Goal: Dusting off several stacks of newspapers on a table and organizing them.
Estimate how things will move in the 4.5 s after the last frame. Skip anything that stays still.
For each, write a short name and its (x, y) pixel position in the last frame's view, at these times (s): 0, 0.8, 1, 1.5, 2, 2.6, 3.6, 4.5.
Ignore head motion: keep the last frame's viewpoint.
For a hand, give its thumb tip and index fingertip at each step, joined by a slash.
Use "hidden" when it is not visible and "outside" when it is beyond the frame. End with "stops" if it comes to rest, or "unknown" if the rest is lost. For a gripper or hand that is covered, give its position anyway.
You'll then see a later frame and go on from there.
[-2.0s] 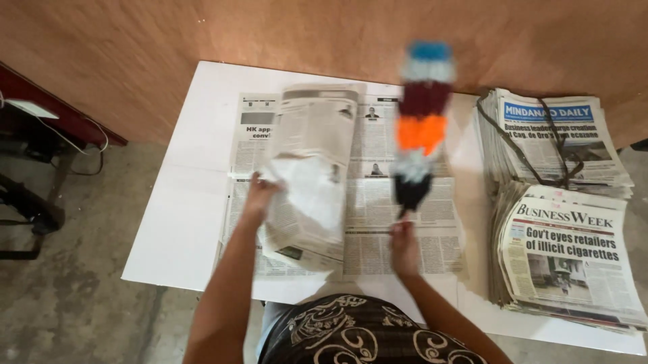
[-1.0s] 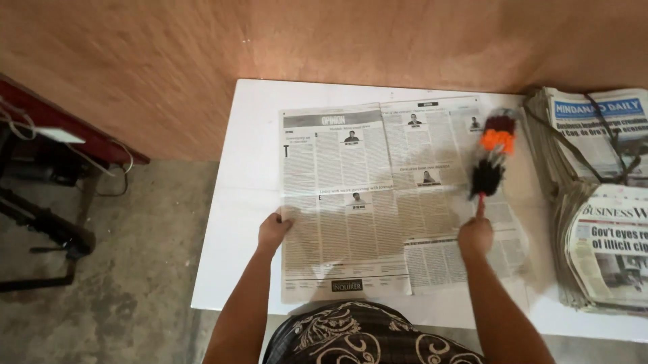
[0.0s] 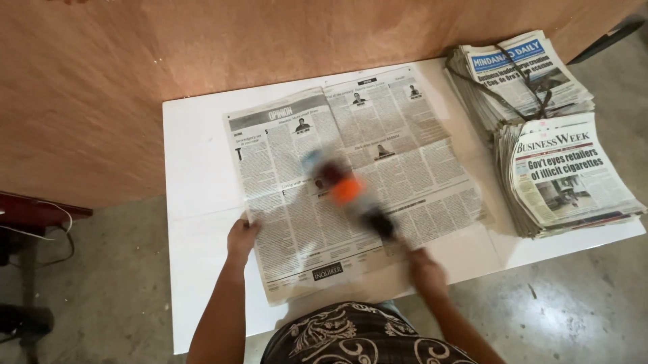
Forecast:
multicolored duster with red handle: (355, 200) (430, 152) (425, 148) (434, 145) (453, 128) (294, 160) (420, 124) (325, 210)
left hand: (258, 222)/(253, 224) (255, 229)/(250, 228) (254, 230)/(249, 228) (256, 229)/(252, 228) (260, 231)/(243, 222) (284, 187)/(278, 182) (258, 231)/(246, 228) (261, 217)/(255, 218)
right hand: (409, 257)/(412, 257) (438, 222)/(452, 222) (439, 220)/(453, 216) (444, 222)/(448, 219) (444, 213)/(447, 211) (357, 224)/(353, 229) (429, 193)/(426, 173) (384, 256)/(375, 240)

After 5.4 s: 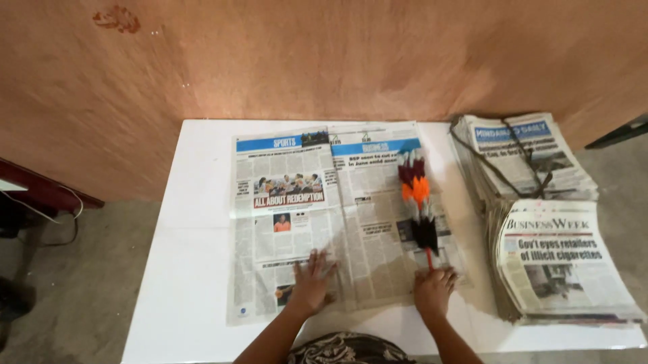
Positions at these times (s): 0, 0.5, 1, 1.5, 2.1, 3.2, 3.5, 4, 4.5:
multicolored duster with red handle: (418, 202) (422, 193) (425, 195) (427, 196) (419, 186) (407, 176) (500, 196) (280, 245) (405, 173)
left hand: (328, 296)/(337, 261) (334, 297)/(338, 261) (329, 303)/(333, 263) (311, 289)/(332, 265) (383, 252)/(377, 247) (346, 240)/(341, 230) (267, 243)/(261, 240) (247, 259)/(242, 259) (231, 259)/(222, 259)
right hand: (418, 274)/(437, 273) (433, 266)/(441, 272) (429, 273)/(433, 274) (428, 277)/(434, 272) (396, 275)/(410, 240) (382, 261)/(386, 260) (432, 268)/(448, 268) (328, 293)/(322, 279) (406, 249)/(406, 242)

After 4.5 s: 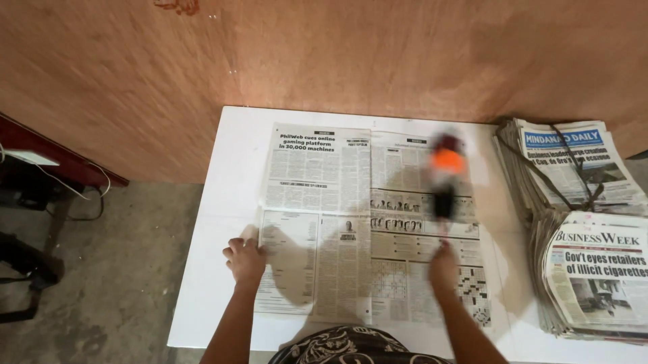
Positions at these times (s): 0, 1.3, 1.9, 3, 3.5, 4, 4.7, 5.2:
multicolored duster with red handle: (446, 176) (460, 209) (475, 214) (454, 188) (304, 225) (421, 165) (388, 178) (325, 237)
Inquirer newspaper: (371, 220) (389, 213) (387, 214) (388, 214) (395, 217) stops
left hand: (263, 248)/(255, 247) (287, 241)/(280, 239) (278, 244)/(269, 223) (353, 283)/(352, 248) (337, 246)/(338, 227) (310, 265)/(300, 250) (296, 257)/(290, 256) (293, 252)/(288, 259)
right hand: (441, 254)/(440, 246) (464, 290)/(469, 275) (473, 292)/(472, 281) (459, 271)/(459, 249) (367, 305)/(355, 289) (420, 253)/(409, 255) (420, 259)/(418, 230) (387, 286)/(382, 269)

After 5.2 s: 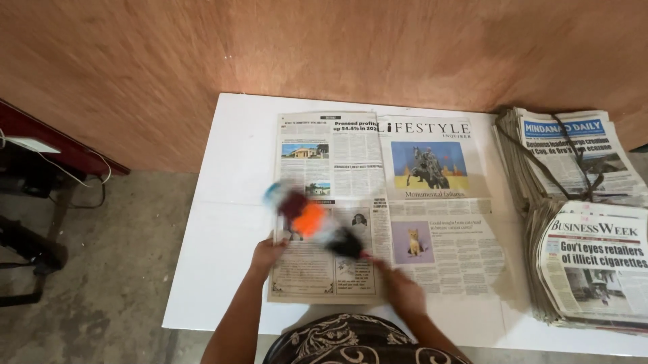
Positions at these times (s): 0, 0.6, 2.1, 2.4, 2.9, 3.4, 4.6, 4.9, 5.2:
multicolored duster with red handle: (320, 226) (372, 231) (375, 213) (399, 201) (447, 158) (425, 168) (420, 178) (361, 179) (478, 177)
Inquirer newspaper: (388, 206) (387, 207) (375, 213) (367, 217) (374, 217) (367, 215) (392, 207) (393, 208) (397, 213)
left hand: (287, 242)/(283, 248) (281, 242)/(271, 232) (414, 258)/(414, 255) (421, 241)/(412, 222) (434, 279)/(428, 249) (387, 239)/(380, 231) (278, 252)/(272, 250) (293, 251)/(273, 238) (288, 252)/(281, 247)
right hand: (382, 274)/(377, 258) (428, 299)/(425, 277) (424, 273)/(422, 265) (407, 281)/(418, 275) (432, 269)/(434, 272) (420, 257)/(433, 264) (442, 258)/(440, 228) (406, 243)/(399, 223) (462, 250)/(473, 228)

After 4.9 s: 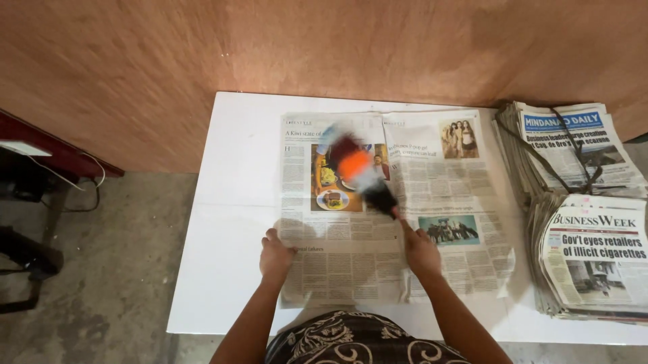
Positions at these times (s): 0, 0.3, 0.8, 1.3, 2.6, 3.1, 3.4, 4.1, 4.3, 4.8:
multicolored duster with red handle: (362, 176) (478, 172) (483, 190) (515, 172) (376, 191) (396, 181) (403, 192) (379, 194) (480, 182) (416, 189)
Inquirer newspaper: (395, 204) (399, 209) (385, 210) (403, 210) (404, 214) (416, 216) (436, 223) (431, 223) (421, 221) (422, 222)
left hand: (295, 249)/(275, 237) (291, 250)/(284, 246) (271, 212)/(270, 206) (390, 224)/(394, 202) (351, 253)/(350, 246) (357, 236)/(346, 237) (387, 262)/(374, 262) (377, 264)/(373, 256) (358, 260)/(353, 257) (372, 206)/(365, 206)
right hand: (408, 239)/(400, 219) (463, 245)/(474, 223) (479, 269)/(484, 241) (479, 262)/(492, 243) (423, 263)/(416, 246) (434, 258)/(432, 250) (426, 275)/(417, 280) (422, 261)/(417, 267) (456, 253)/(448, 263) (424, 262)/(429, 271)

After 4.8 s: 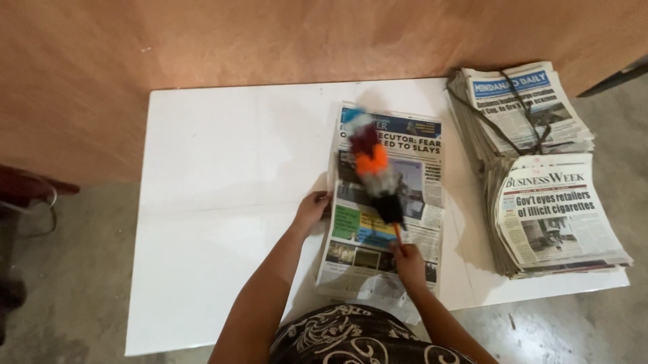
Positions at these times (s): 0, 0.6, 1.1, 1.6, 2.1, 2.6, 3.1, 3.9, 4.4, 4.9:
multicolored duster with red handle: (377, 173) (389, 168) (385, 156) (390, 172) (381, 198) (381, 198) (381, 198) (381, 198) (381, 198) (397, 194)
Inquirer newspaper: (385, 205) (373, 198) (362, 201) (356, 201) (307, 212) (288, 223) (290, 240) (298, 255) (297, 246) (305, 185)
left hand: (333, 196)/(328, 196) (314, 188)/(308, 186) (306, 204)/(295, 193) (319, 203)/(314, 182) (314, 209)/(320, 200) (303, 212)/(304, 208) (312, 215)/(311, 219) (320, 229)/(315, 231) (286, 212)/(284, 206) (235, 231)/(239, 219)
right hand: (392, 245)/(398, 253) (397, 241)/(405, 237) (401, 235)/(403, 224) (402, 242)/(410, 233) (324, 197)/(317, 186) (316, 205)/(315, 203) (327, 213)/(323, 215) (342, 246)/(340, 249) (338, 191)/(357, 154) (399, 250)/(420, 227)

